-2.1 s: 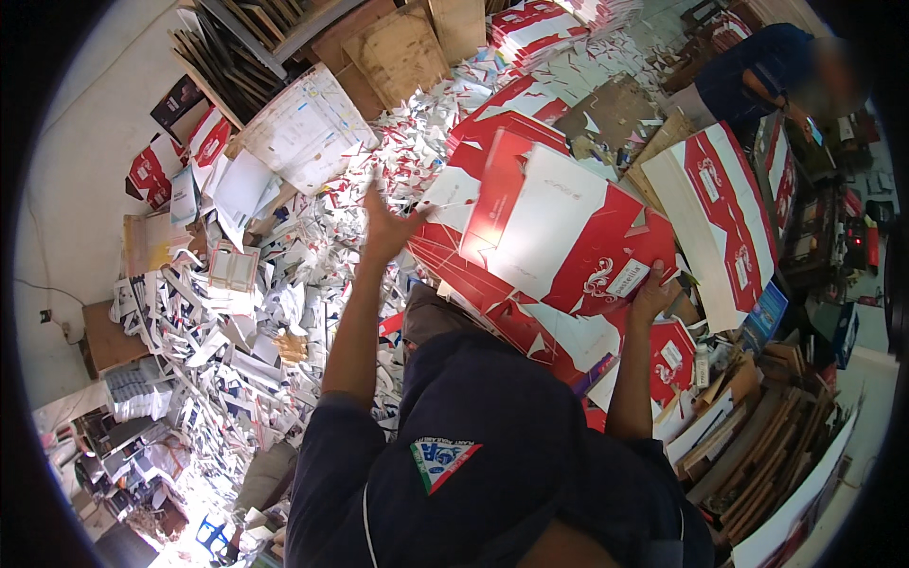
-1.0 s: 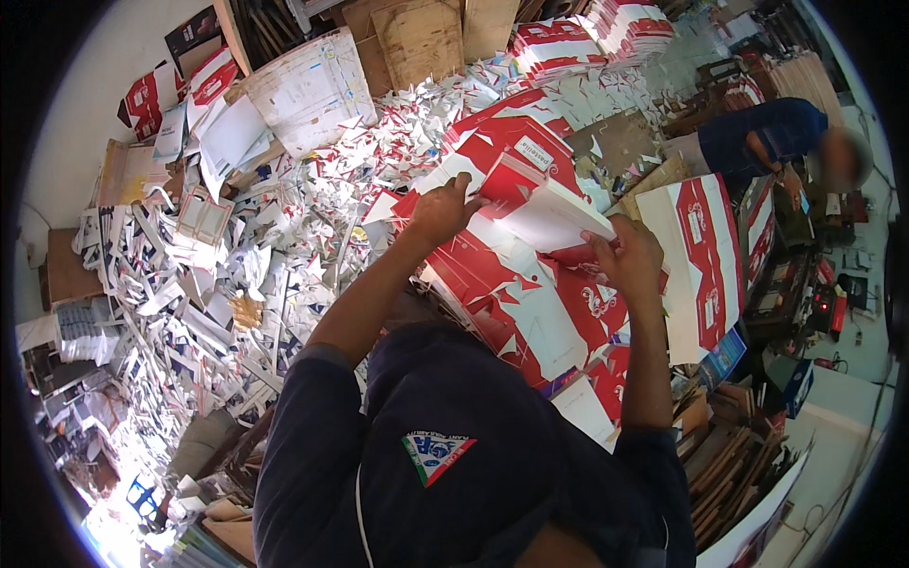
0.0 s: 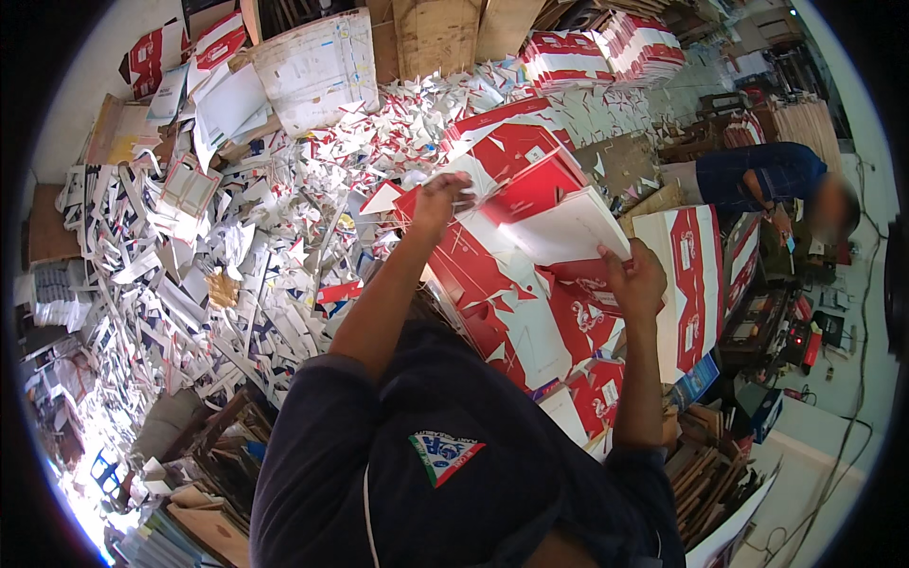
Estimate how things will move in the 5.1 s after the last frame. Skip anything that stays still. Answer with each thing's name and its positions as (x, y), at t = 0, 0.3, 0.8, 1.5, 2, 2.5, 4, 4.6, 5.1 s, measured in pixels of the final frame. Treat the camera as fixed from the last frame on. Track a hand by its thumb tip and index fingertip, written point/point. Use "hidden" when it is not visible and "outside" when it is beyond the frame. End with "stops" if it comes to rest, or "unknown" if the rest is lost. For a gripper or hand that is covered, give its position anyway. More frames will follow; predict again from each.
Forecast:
stack of red and white carton blanks: (561, 230) (560, 236) (580, 247) (581, 265) (693, 263) (614, 264) (566, 238) (571, 238) (561, 270)
left hand: (462, 177)/(461, 175) (495, 223)/(481, 168) (512, 204)/(515, 202) (461, 153)/(463, 167) (320, 121)/(254, 108) (604, 184)/(599, 185) (567, 233)/(570, 205) (560, 231)/(563, 214) (552, 253)/(557, 237)
right hand: (605, 248)/(626, 259) (605, 267)/(621, 266) (633, 266)/(641, 263) (646, 293)/(655, 284) (720, 320)/(730, 312) (666, 310)/(673, 298) (590, 258)/(594, 247) (590, 251)/(597, 243) (591, 199)/(595, 205)

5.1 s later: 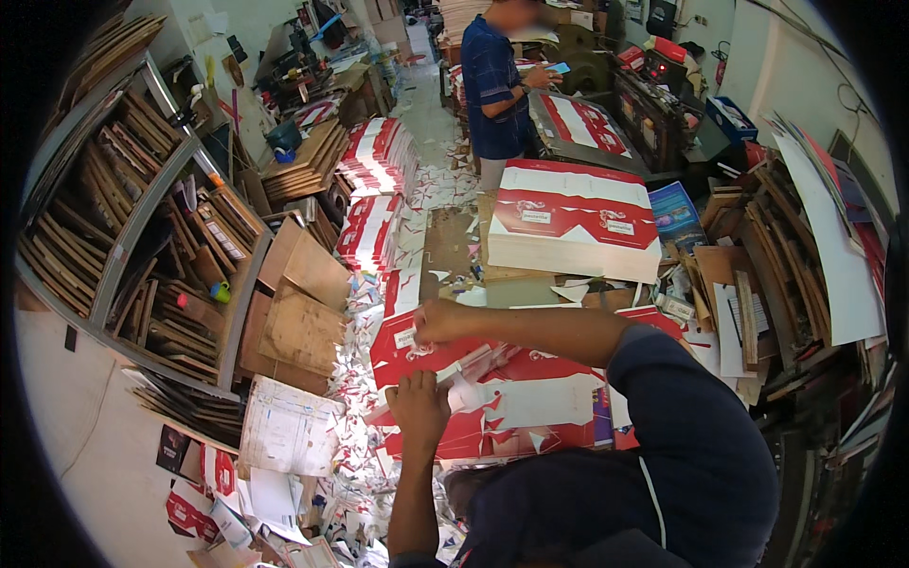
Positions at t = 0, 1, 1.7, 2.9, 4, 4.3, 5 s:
stack of red and white carton blanks: (462, 386) (406, 332) (454, 391) (508, 418) (516, 419) (519, 412) (520, 420)
left hand: (446, 388)/(432, 382) (375, 394)/(370, 388) (457, 454)/(447, 459) (464, 387)/(458, 390) (456, 401)/(455, 405) (454, 398)/(455, 402) (496, 394)/(482, 389)
right hand: (416, 342)/(426, 338) (469, 336)/(462, 306) (480, 381)/(473, 353) (472, 396)/(479, 386) (522, 269)/(511, 274) (391, 327)/(375, 299) (506, 397)/(506, 385)

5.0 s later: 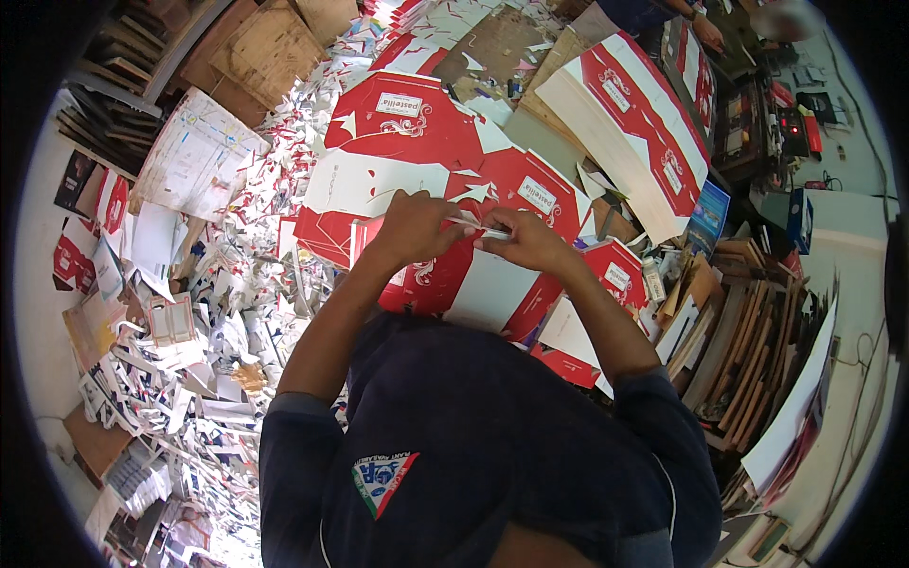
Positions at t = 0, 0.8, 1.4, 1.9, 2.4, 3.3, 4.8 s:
left hand: (469, 236)/(454, 217) (462, 218)/(442, 224) (469, 219)/(450, 218) (470, 232)/(455, 222) (492, 273)/(478, 244) (481, 292)/(470, 262) (481, 305)/(473, 270)
right hand: (479, 246)/(483, 231) (472, 247)/(469, 230) (491, 241)/(498, 217) (504, 249)/(503, 246) (499, 255)/(495, 258) (493, 276)/(500, 278) (490, 280)/(498, 284)

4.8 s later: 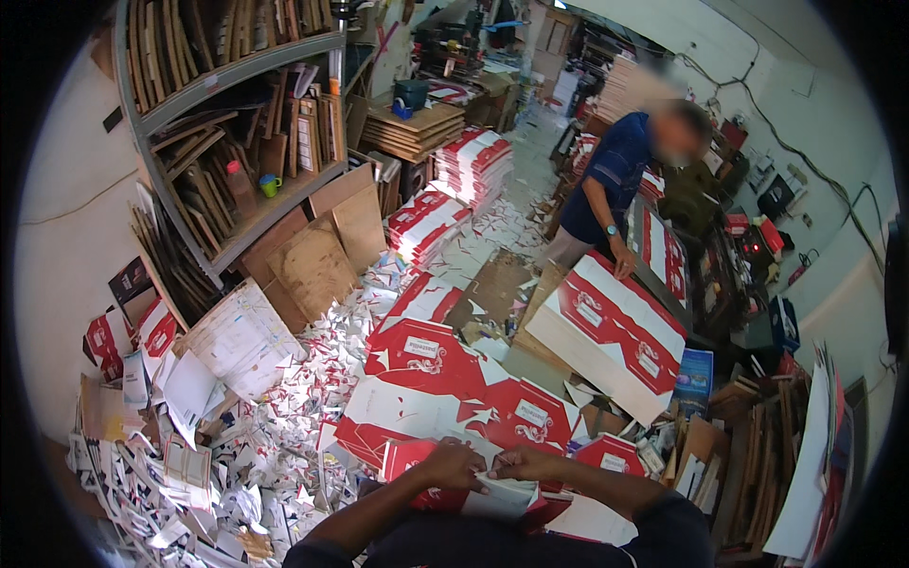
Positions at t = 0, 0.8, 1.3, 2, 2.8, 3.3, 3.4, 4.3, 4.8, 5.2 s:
stack of red and white carton blanks: (480, 490) (487, 488) (478, 482) (476, 483) (475, 486) (478, 486) (477, 489) (475, 501) (464, 502) (477, 498)
left hand: (485, 496)/(479, 473) (483, 483)/(472, 464) (471, 461)/(473, 441) (469, 450)/(467, 440) (470, 445)/(464, 440) (464, 466)/(466, 454) (461, 473)/(465, 462) (477, 494)/(474, 487) (456, 500)/(458, 490) (464, 496)/(468, 486)
right hand: (491, 478)/(499, 481) (679, 348)/(668, 352) (484, 448)/(482, 426) (492, 455)/(494, 443) (488, 460)/(492, 450) (490, 465)/(493, 472) (488, 462)/(484, 470) (476, 491)/(467, 495) (488, 464)/(480, 470) (571, 328)/(570, 305)

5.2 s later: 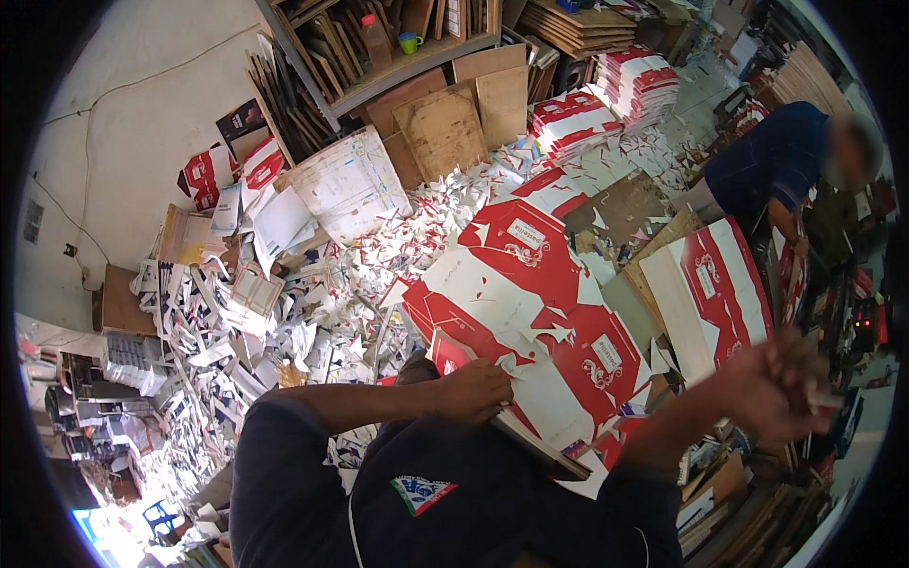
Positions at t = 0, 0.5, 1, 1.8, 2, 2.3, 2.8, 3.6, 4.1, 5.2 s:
stack of red and white carton blanks: (508, 419) (504, 416) (510, 407) (517, 402) (524, 402) (529, 395) (526, 398) (507, 413) (553, 340) (564, 343)
left hand: (498, 411)/(506, 401) (498, 407)/(511, 390) (504, 390)/(511, 383) (502, 392)/(497, 375) (508, 385)/(505, 371) (502, 387)/(509, 377) (506, 369)/(512, 360) (499, 406)/(502, 386) (550, 343)/(551, 323) (574, 351)/(588, 314)
right hand: (696, 279)/(703, 252) (522, 391)/(509, 392) (543, 410)/(540, 400) (543, 397)/(540, 387) (544, 393)/(546, 381) (542, 384)/(544, 370) (541, 383)/(544, 370) (533, 430)/(544, 413) (576, 367)/(588, 351) (644, 314)/(631, 324)

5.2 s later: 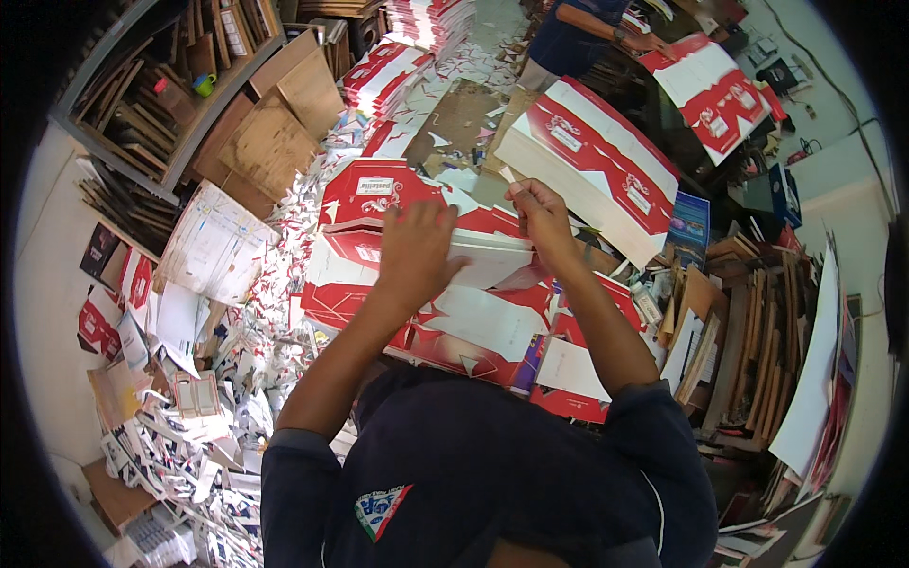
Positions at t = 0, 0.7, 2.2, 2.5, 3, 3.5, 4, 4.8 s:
stack of red and white carton blanks: (454, 253) (448, 260) (434, 317) (433, 317) (447, 316) (444, 320) (440, 316) (429, 333)
thin white cardboard offcut strip: (511, 179) (777, 222) hidden hidden hidden hidden hidden hidden
left hand: (469, 255)/(460, 213) (494, 268)/(482, 251) (460, 286)/(460, 258) (469, 294)/(456, 266) (490, 289)/(457, 266) (486, 291)/(465, 264) (487, 287)/(463, 266) (484, 291)/(455, 268)
right hand: (515, 186)/(509, 202) (777, 223)/(766, 197) (496, 275)/(498, 264) (494, 279)/(498, 269) (491, 276)/(499, 273) (507, 283)/(510, 281) (501, 281)/(499, 278) (344, 268)/(339, 242)

